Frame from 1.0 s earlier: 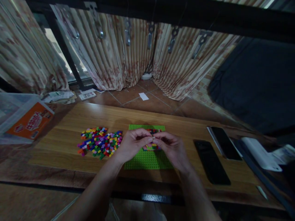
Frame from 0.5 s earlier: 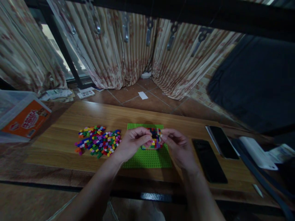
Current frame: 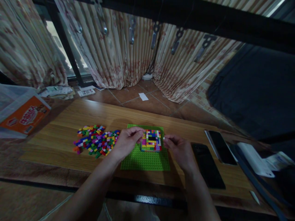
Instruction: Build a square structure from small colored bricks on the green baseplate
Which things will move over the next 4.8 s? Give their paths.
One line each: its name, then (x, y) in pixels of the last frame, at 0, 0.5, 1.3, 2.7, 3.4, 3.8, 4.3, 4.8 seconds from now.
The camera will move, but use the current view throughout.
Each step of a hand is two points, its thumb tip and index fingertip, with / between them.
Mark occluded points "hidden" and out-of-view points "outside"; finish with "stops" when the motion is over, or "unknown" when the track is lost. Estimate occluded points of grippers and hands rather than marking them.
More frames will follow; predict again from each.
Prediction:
small yellow brick: hidden hidden hidden (149, 138) (163, 138) (159, 139) (156, 138) hidden
left hand: (145, 132)/(146, 133) (144, 132)/(145, 132) (143, 132)/(145, 132) (151, 139)/(152, 134) (139, 134)/(142, 131) (140, 136)/(142, 133) stops
right hand: (163, 138)/(164, 139) (163, 139)/(161, 138) (159, 139)/(160, 137) (150, 142)/(146, 138) (163, 139)/(161, 137) (159, 140)/(158, 138) (159, 140)/(156, 139) (161, 135)/(161, 136)

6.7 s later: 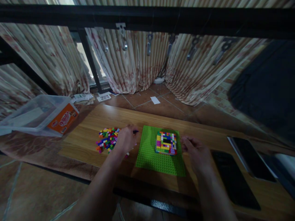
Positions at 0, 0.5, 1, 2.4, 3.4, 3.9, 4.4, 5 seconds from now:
small orange brick: hidden hidden (167, 141) (179, 142) (175, 144) hidden hidden hidden
small blue brick: (136, 131) (165, 145) hidden (154, 133) (157, 135) (162, 139) (168, 143) (181, 144)
left hand: (138, 133)/(140, 134) (166, 141)/(166, 140) (170, 147)/(170, 143) (158, 136)/(158, 140) (159, 139)/(160, 143) (164, 141)/(165, 144) (169, 145)/(168, 148) (162, 138)/(162, 142)
right hand: (182, 137)/(182, 138) (170, 145)/(165, 138) (169, 144)/(166, 141) (180, 142)/(179, 142) (175, 143)/(176, 144) (172, 141)/(171, 138) (170, 144)/(169, 143) (181, 146)/(181, 143)

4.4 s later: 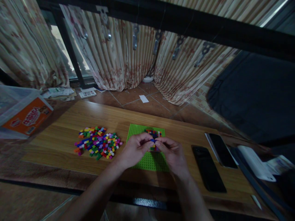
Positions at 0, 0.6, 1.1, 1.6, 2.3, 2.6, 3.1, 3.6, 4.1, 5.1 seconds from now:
small blue brick: (153, 141) (166, 142) (160, 143) (161, 141) (160, 141) hidden hidden hidden hidden hidden
small blue brick: hidden hidden (146, 133) (145, 134) (145, 134) (148, 137) (156, 145) (165, 144) (162, 144) hidden
left hand: (155, 143)/(154, 146) (148, 137)/(148, 140) (146, 136)/(147, 140) (145, 137)/(146, 139) (146, 137)/(146, 139) (149, 139)/(150, 140) (157, 145)/(156, 151) (146, 137)/(147, 140) (146, 138)/(147, 142) (146, 141)/(147, 142)
right hand: (156, 142)/(154, 141) (166, 143)/(166, 141) (160, 144)/(160, 143) (162, 142)/(162, 142) (159, 140)/(161, 142) (164, 138)/(162, 141) (159, 148)/(154, 143) (165, 145)/(166, 144) (163, 145)/(161, 143) (158, 142)/(160, 141)

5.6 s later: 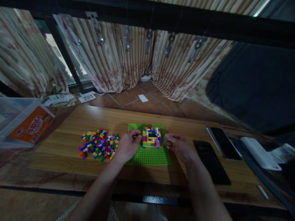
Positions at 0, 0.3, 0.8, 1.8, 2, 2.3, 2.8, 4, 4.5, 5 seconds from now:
small pink brick: hidden hidden hidden hidden (152, 141) (164, 142) (164, 138) stops
left hand: (140, 137)/(143, 135) (144, 142)/(151, 136) (114, 136)/(118, 135) (128, 142)/(129, 145) (152, 143)/(154, 144) (164, 141)/(166, 143) (163, 139)/(164, 138) stops
right hand: (166, 135)/(167, 138) (164, 134)/(164, 138) (172, 132)/(172, 135) (173, 133)/(172, 134) (172, 132)/(170, 135) (173, 132)/(171, 136) (174, 133)/(171, 136) (166, 139)/(162, 138) stops

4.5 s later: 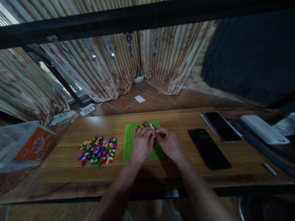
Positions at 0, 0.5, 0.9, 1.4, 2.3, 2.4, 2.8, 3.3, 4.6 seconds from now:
left hand: (153, 136)/(156, 135) (153, 135)/(156, 135) (154, 135)/(157, 135) (153, 135)/(156, 136) (139, 131)/(143, 129) (138, 131)/(142, 129) (115, 129)/(118, 127) (91, 134)/(94, 132) (121, 137)/(127, 136)
right hand: (157, 134)/(153, 135) (157, 134)/(153, 134) (157, 134)/(153, 135) (157, 134)/(153, 134) (154, 132)/(154, 135) (154, 132)/(154, 135) (156, 130)/(158, 134) (114, 162)/(111, 164) (151, 139)/(151, 139)

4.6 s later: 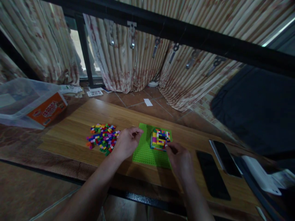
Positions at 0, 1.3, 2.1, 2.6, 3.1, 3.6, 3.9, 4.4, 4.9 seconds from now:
small green brick: hidden hidden (126, 135) (129, 133) (152, 143) (173, 140) (171, 142) (167, 142) (167, 141)
left hand: (142, 133)/(146, 134) (139, 134)/(144, 136) (121, 136)/(126, 136) (128, 134)/(131, 136) (154, 142)/(153, 145) (154, 141)/(154, 145) (153, 142)/(153, 145) stops
right hand: (168, 146)/(165, 146) (165, 142)/(166, 142) (165, 139)/(165, 140) (161, 141)/(160, 140) (151, 146)/(149, 140) (174, 144)/(170, 139) (173, 145)/(168, 142) (169, 144)/(167, 144) (167, 142)/(168, 142)

